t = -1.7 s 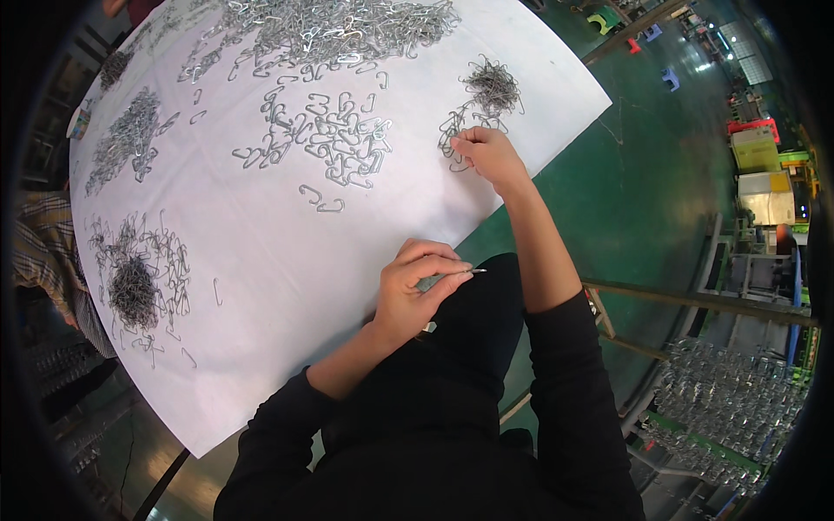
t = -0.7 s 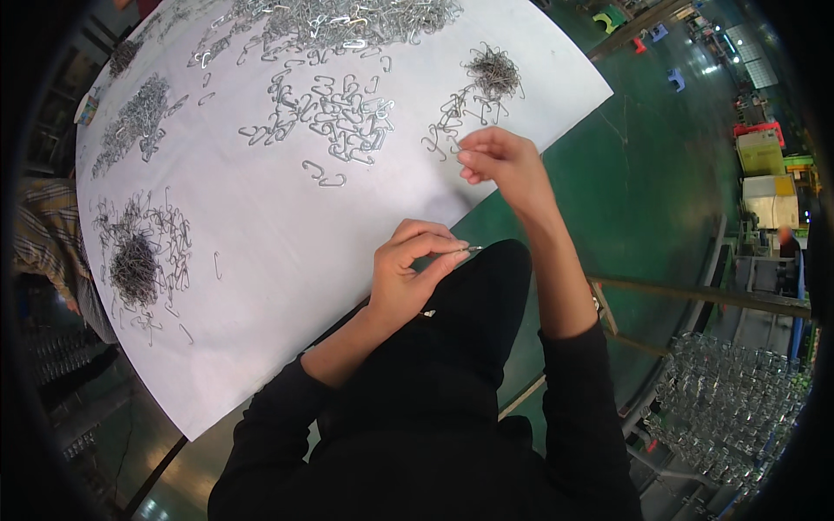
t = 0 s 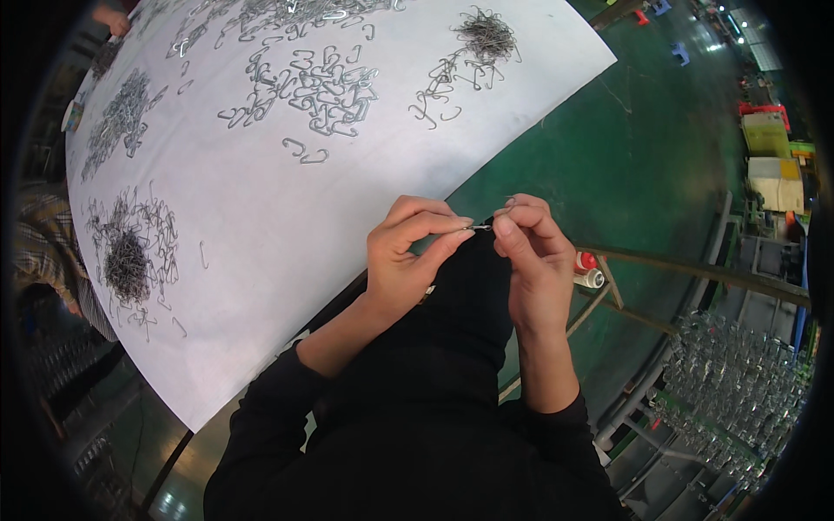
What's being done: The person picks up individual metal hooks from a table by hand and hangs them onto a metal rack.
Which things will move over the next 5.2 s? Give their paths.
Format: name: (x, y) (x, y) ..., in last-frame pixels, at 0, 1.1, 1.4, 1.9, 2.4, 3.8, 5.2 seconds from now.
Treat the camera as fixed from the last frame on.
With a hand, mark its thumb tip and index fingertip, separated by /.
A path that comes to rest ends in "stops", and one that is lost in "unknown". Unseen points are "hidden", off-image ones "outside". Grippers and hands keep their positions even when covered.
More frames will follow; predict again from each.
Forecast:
chain of linked metal hooks: (478, 228) (463, 231) (468, 232) (463, 230) (465, 229) (442, 215) (498, 241)
flat silver hook: (314, 158) (307, 155) (310, 161) (308, 150) (480, 206) hidden hidden
thin wire hook: hidden hidden hidden hidden hidden (450, 101) (508, 218)
left hand: (458, 235)/(461, 220) (310, 169)/(299, 158) (315, 168)/(308, 151) (312, 158)/(310, 148) (466, 203)/(461, 192) (451, 219)/(449, 212) unknown
right hand: (495, 229)/(500, 219) (491, 238)/(499, 229) (495, 238)/(503, 228) (480, 237)/(487, 227) (465, 235)/(469, 226) (453, 93)/(451, 98) (501, 235)/(508, 227)

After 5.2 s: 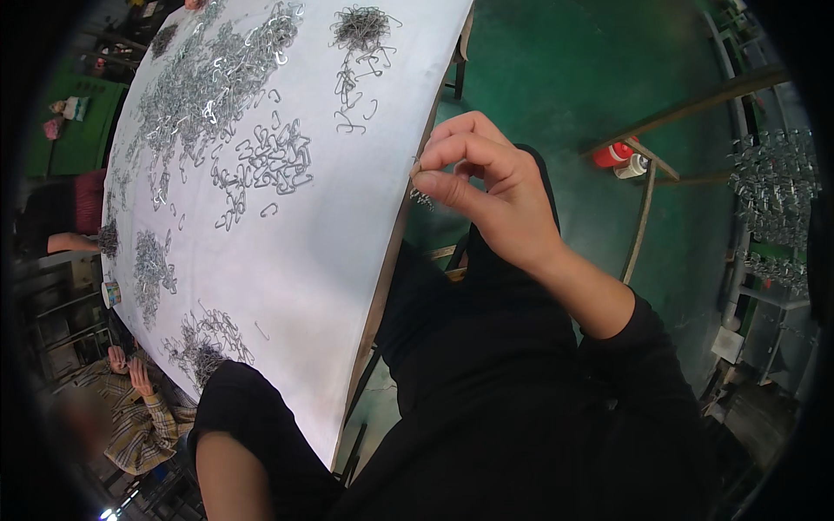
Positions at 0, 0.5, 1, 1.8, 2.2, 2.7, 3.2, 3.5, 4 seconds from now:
chain of linked metal hooks: (421, 193) (424, 192) (417, 185) (422, 186) (417, 187) (413, 186) (408, 196) (402, 212) (397, 209)
flat silver hook: hidden hidden hidden (297, 186) (324, 178) (403, 162) hidden hidden hidden
thin wire hook: hidden hidden hidden hidden hidden hidden hidden (354, 102) (384, 140)
right hand: (421, 186)/(421, 175) (425, 181)/(425, 171) (427, 179)/(428, 169) (439, 176)/(439, 167) (432, 178)/(432, 170) (423, 185)/(422, 175) (400, 126)/(397, 122) (364, 101)/(364, 97) (396, 144)/(392, 146)

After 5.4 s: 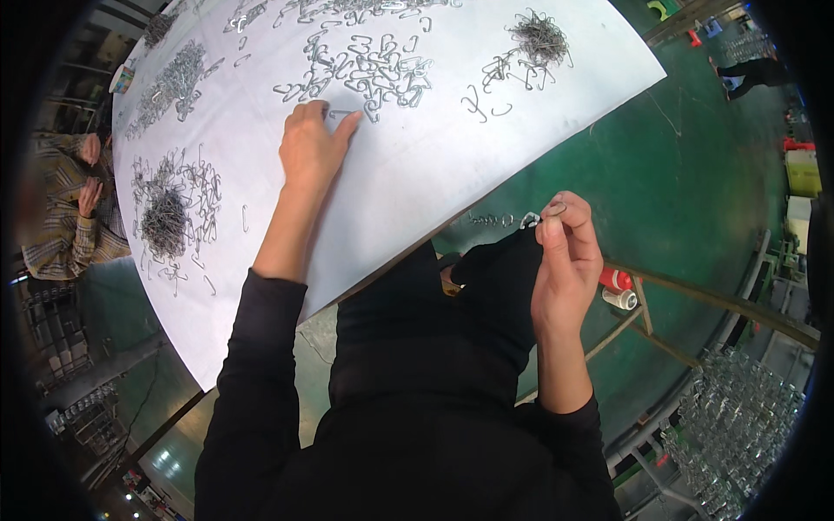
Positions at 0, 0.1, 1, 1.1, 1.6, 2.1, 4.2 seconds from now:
chain of linked metal hooks: (511, 220) (512, 218) (486, 227) (488, 220) (481, 217) (463, 219) hidden
flat silver hook: (334, 115) (340, 108) (529, 196) (539, 210) hidden hidden hidden
thin wire hook: (554, 208) (556, 208) (525, 219) (524, 216) hidden hidden hidden
left hand: (349, 117)/(324, 111) (356, 115)/(328, 104) (517, 182)/(513, 175) (526, 196)/(522, 186) (495, 212)/(495, 204) (479, 213)/(485, 200) (582, 100)/(602, 65)
right hand: (544, 221)/(547, 214) (547, 220)/(550, 213) (520, 229)/(525, 223) (517, 225)/(523, 219) (499, 140)/(499, 135) (480, 113)/(481, 111) unknown

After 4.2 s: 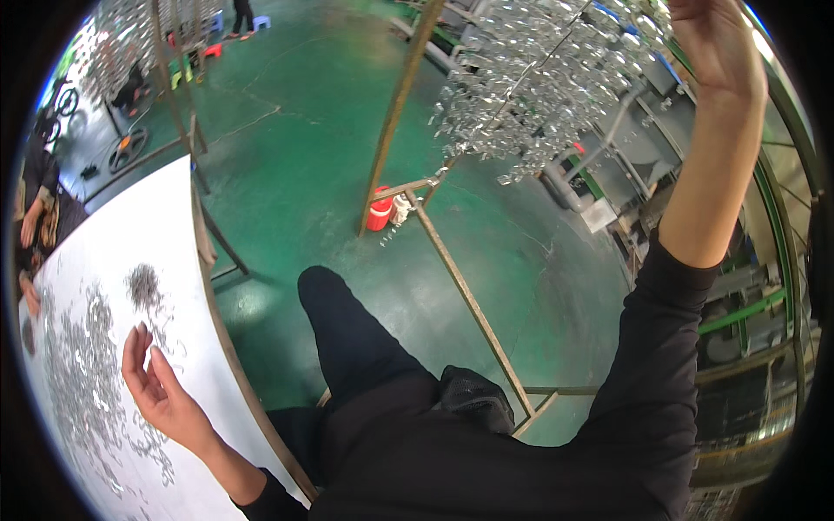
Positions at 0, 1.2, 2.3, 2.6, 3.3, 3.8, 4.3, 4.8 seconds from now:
chain of linked metal hooks: (502, 111) (662, 109) (638, 128) (638, 128) (632, 145) (637, 149) hidden hidden
left hand: (149, 354)/(131, 330) (160, 320)/(148, 305) (138, 371)/(131, 365) (136, 373)/(127, 366) (159, 340)/(149, 334) (165, 340)/(158, 330) (262, 344)/(255, 332) (212, 411)/(198, 400)

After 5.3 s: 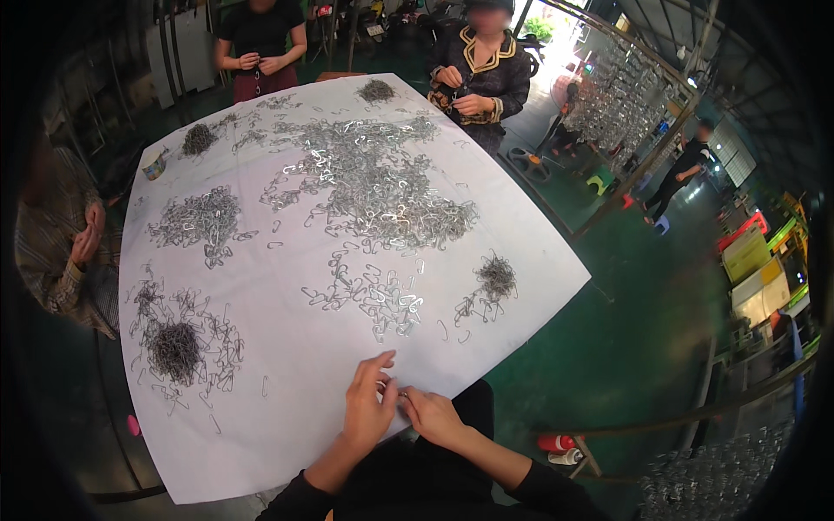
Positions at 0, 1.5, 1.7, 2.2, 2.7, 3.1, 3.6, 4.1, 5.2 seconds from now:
left hand: (391, 382)/(392, 354) (395, 296)/(397, 283) (413, 252)/(416, 239) (395, 223)/(407, 201) (385, 231)/(394, 217) (342, 267)/(345, 256) (353, 249)/(343, 235) (347, 242)/(343, 225) (355, 285)/(349, 281)
right hand: (404, 401)/(406, 398) (457, 333)/(445, 345) (460, 336)/(448, 347) (455, 343)/(445, 352) (457, 342)/(447, 353) (460, 341)/(450, 352) (460, 338)/(449, 349) stops

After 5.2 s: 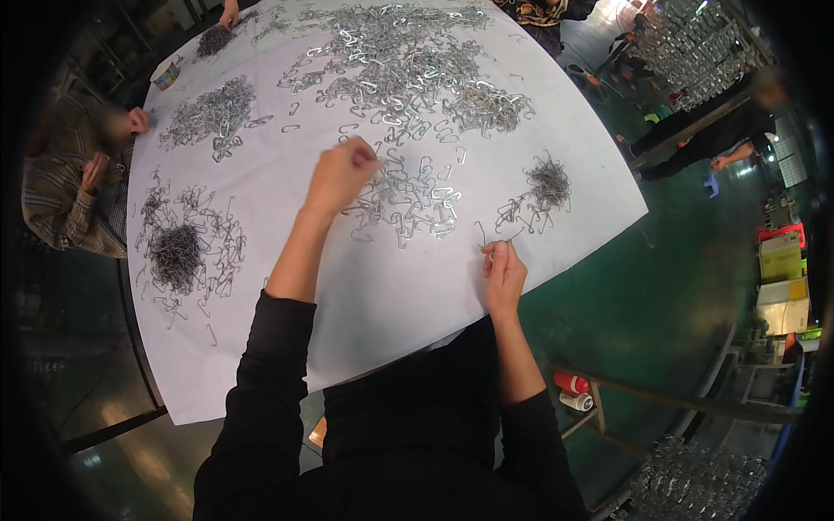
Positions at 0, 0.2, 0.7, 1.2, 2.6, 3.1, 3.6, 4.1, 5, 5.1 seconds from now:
thin wire hook: (508, 240) (509, 240) (500, 239) (464, 207) (421, 221) (417, 233) (411, 225) (427, 212) (435, 211) (433, 209)
flat silver hook: (373, 162) (377, 168) (336, 194) (376, 227) (409, 259) (408, 262) (406, 258) (409, 238) (411, 245) (410, 246)
left hand: (380, 171)/(374, 167) (374, 162)/(371, 161) (340, 188)/(334, 183) (374, 230)/(370, 228) (393, 265)/(408, 256) (395, 267)/(407, 259) (396, 262)/(403, 255) (396, 239)/(399, 230) (396, 246)/(396, 240) (400, 248)/(400, 242)
right hand: (501, 244)/(485, 254) (501, 243)/(485, 254) (496, 243)/(482, 253) (457, 216)/(441, 227) (423, 216)/(424, 235) (417, 225)/(423, 243) (413, 215)/(408, 237) (429, 206)/(415, 228) (441, 204)/(424, 221) (438, 203)/(426, 222)

